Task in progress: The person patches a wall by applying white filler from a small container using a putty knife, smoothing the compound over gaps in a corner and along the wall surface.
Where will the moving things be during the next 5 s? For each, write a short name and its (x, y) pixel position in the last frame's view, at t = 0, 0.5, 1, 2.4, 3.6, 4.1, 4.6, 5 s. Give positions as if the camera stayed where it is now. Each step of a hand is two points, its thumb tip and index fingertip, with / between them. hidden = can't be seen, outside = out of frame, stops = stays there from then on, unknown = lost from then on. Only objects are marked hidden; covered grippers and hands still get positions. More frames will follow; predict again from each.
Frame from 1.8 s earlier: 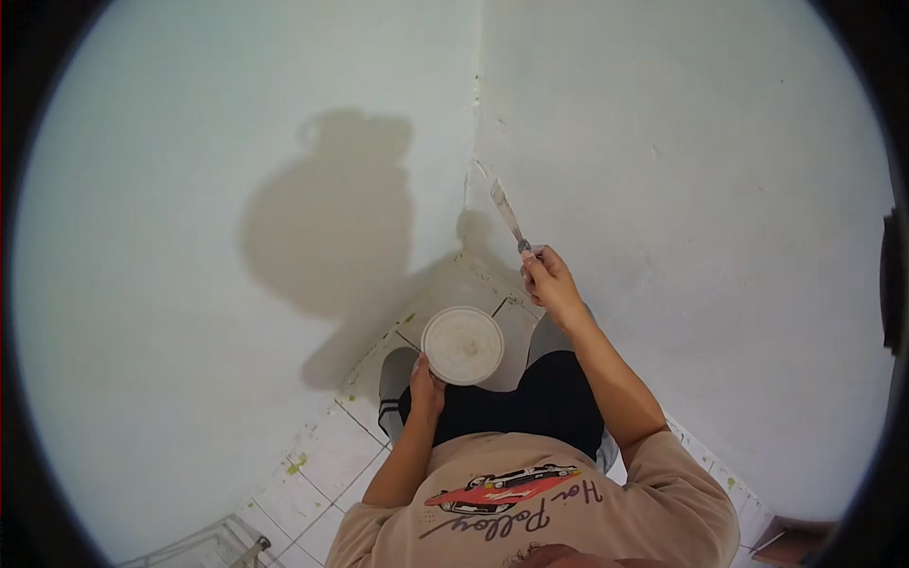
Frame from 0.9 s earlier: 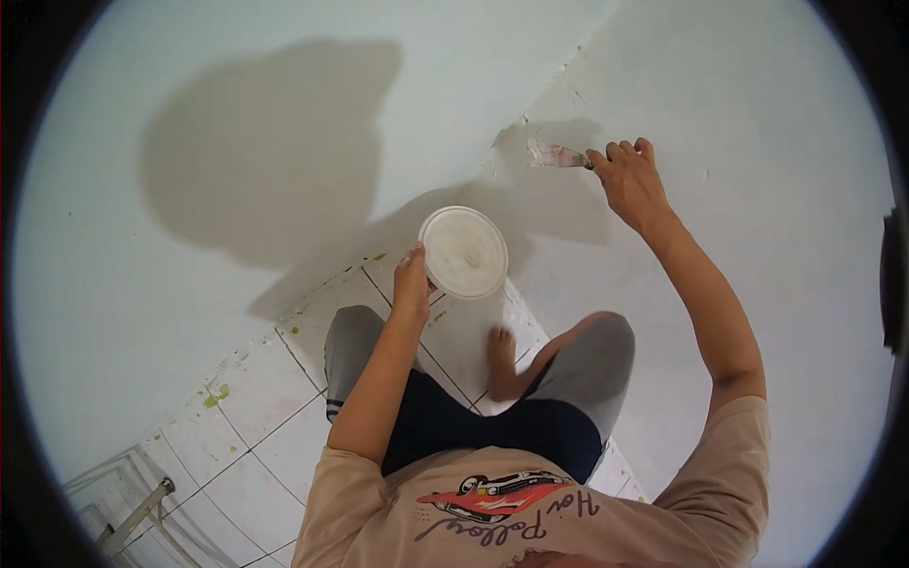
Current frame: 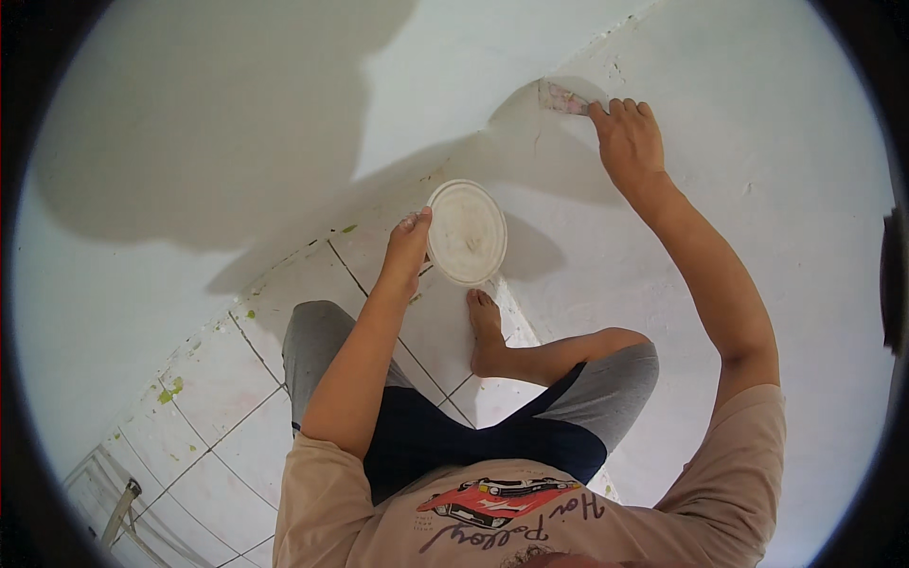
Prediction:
round white plastic lid: (466, 233) (467, 233) (455, 221) (442, 216) stops
putty knife with black handle: (577, 105) (573, 109) (554, 199) (501, 233) (498, 231) (504, 231) (553, 183) (591, 134)
left hand: (428, 208)/(439, 219) (428, 208)/(439, 219) (406, 204)/(418, 207) (395, 208)/(406, 209) (394, 212)/(405, 218) (398, 209)/(409, 214) (394, 207)/(408, 211) (390, 209)/(404, 214)
right hand: (609, 125)/(601, 115) (608, 129)/(598, 120) (588, 213)/(593, 202) (526, 248)/(528, 235) (523, 247)/(527, 235) (528, 246)/(531, 230) (570, 210)/(574, 200) (609, 151)/(614, 157)

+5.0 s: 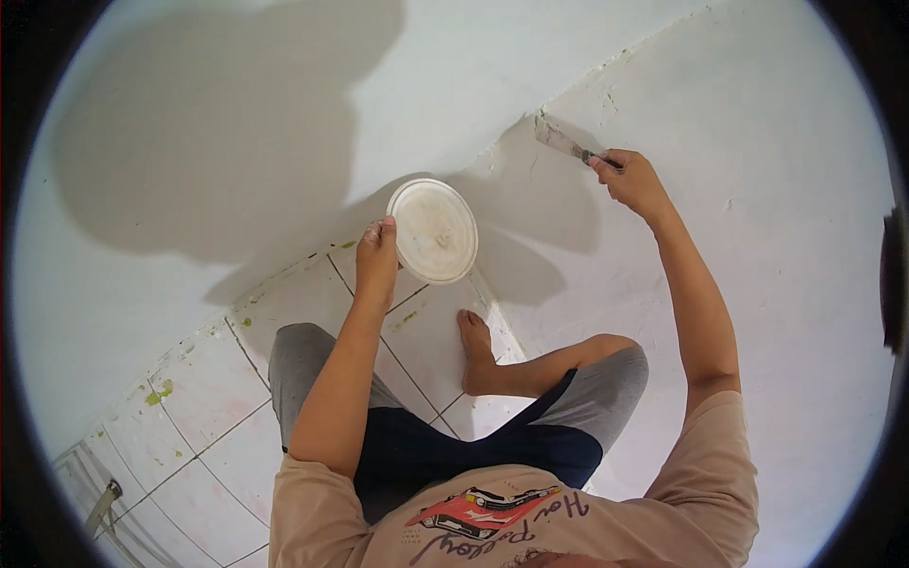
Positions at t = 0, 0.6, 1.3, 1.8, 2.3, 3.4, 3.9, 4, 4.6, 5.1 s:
putty knife with black handle: (575, 149) (576, 137) (571, 140) (571, 143) (572, 148) (563, 157) (559, 168) (556, 155) (507, 255) (499, 256)
right hand: (593, 163)/(597, 170) (591, 143)/(596, 153) (583, 146)/(587, 147) (583, 149)/(587, 154) (583, 153)/(588, 161) (573, 169)/(580, 175) (565, 183)/(571, 187) (561, 177)/(567, 180) (534, 259)/(529, 265) (524, 257)/(520, 262)

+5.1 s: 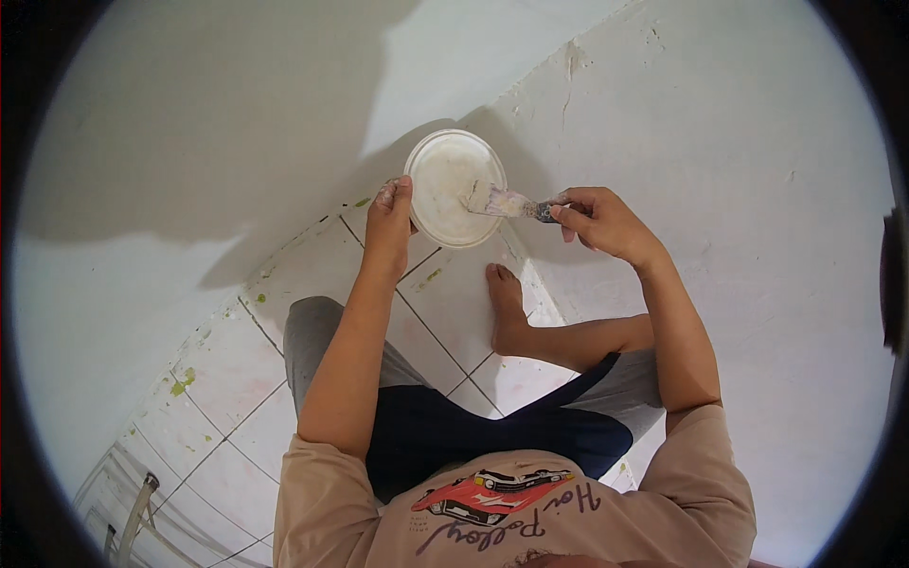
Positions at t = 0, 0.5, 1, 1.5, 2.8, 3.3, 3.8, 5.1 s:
round white plastic lid: (454, 189) (451, 194) (453, 203) (454, 201) (457, 205) stops
putty knife with black handle: (527, 209) (514, 210) (512, 211) (548, 146) (616, 92) (619, 92) (606, 92) (597, 97)
right hand: (556, 211)/(551, 216) (541, 211)/(544, 221) (540, 210)/(533, 211) (573, 179)/(572, 174) (640, 98)/(645, 121) (642, 97)/(647, 109) (627, 98)/(631, 110) (612, 126)/(616, 130)

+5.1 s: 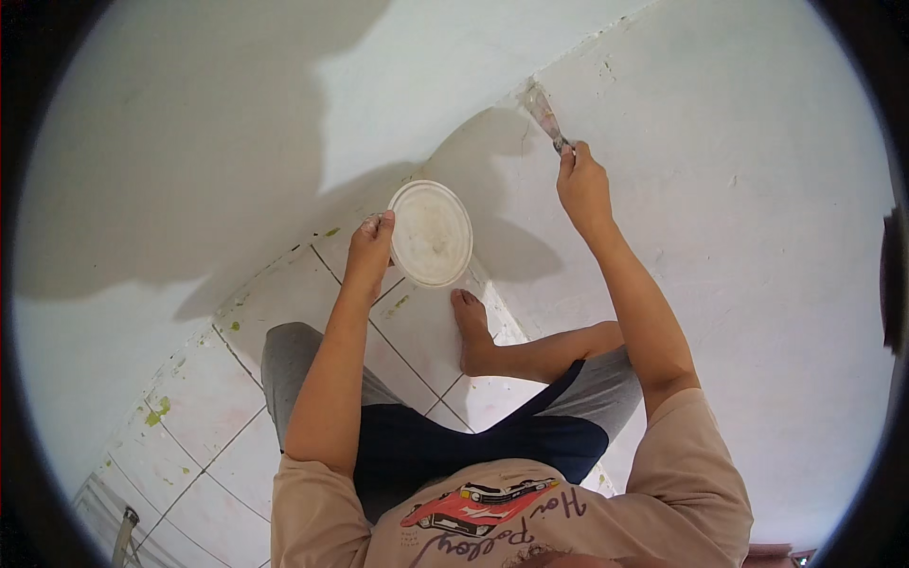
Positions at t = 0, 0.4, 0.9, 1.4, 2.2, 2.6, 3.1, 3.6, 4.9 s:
round white plastic lid: (429, 234) (431, 235) (429, 235) (423, 224) (423, 216) (417, 216) (419, 215) stops
putty knife with black handle: (551, 128) (552, 137) (555, 154) (508, 218) (495, 228) (498, 223) (492, 227) (487, 225) (568, 156)
left hand: (387, 211)/(401, 221) (389, 211)/(402, 221) (390, 211)/(401, 219) (378, 207)/(389, 211) (377, 204)/(386, 207) (368, 205)/(377, 207) (374, 207)/(383, 210) stops
right hand: (565, 152)/(568, 156) (568, 158)/(572, 162) (570, 166)/(573, 170) (543, 232)/(539, 219) (527, 242)/(520, 227) (531, 236)/(524, 222) (523, 238)/(516, 225) (516, 235)/(509, 225) (587, 173)/(582, 175)

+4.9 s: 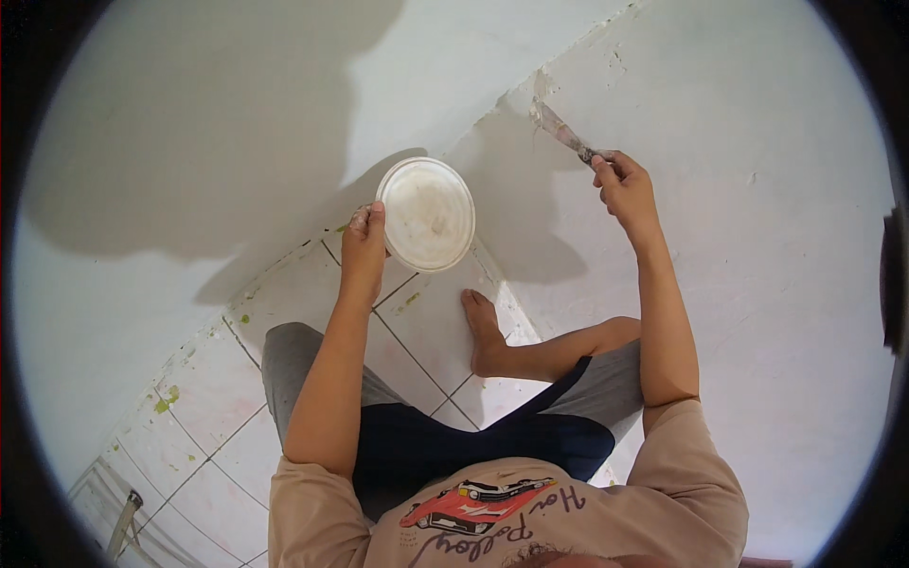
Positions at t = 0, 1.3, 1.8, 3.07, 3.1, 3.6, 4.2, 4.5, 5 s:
putty knife with black handle: (575, 143) (570, 128) (563, 132) (544, 133) (544, 140) (543, 171) (553, 161) (554, 155) (562, 155)
right hand: (596, 161)/(591, 164) (591, 146)/(592, 144) (579, 156)/(581, 154) (544, 169)/(552, 174) (544, 175)/(552, 180) (551, 202)/(558, 203) (578, 190)/(579, 168) (578, 186)/(577, 162) (583, 184)/(582, 162)

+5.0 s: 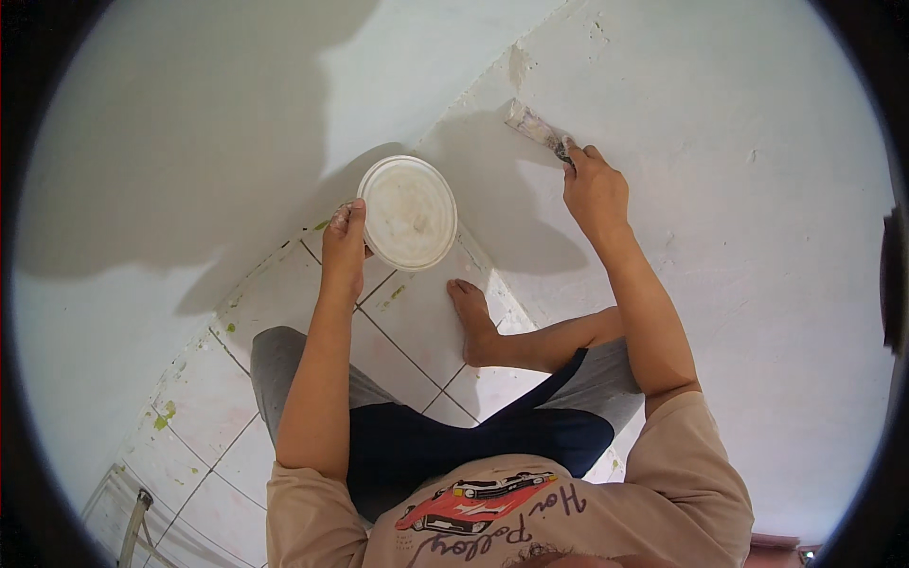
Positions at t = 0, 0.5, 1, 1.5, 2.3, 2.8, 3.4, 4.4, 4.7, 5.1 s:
round white plastic lid: (406, 213) (407, 213) (407, 216) (406, 214) (400, 214) (393, 215) (405, 210) (400, 213) (374, 226) (354, 213)
putty knife with black handle: (548, 138) (534, 141) (532, 151) (527, 150) (523, 166) (520, 164) (512, 152) (488, 168) (475, 114) (477, 185)
left hand: (357, 200)/(371, 203) (357, 199)/(372, 203) (357, 200)/(371, 205) (356, 199)/(370, 204) (351, 200)/(365, 204) (342, 202)/(356, 206) (354, 196)/(369, 201) (330, 215)/(342, 211) (299, 242)/(311, 227) (272, 210)/(287, 205)
right hand: (571, 167)/(570, 144) (554, 173)/(554, 148) (549, 185)/(552, 157) (536, 188)/(544, 170) (535, 205)/(544, 171) (524, 201)/(540, 176) (502, 191)/(519, 187) (475, 192)/(487, 186) (461, 148)/(473, 140) (460, 212)/(468, 204)

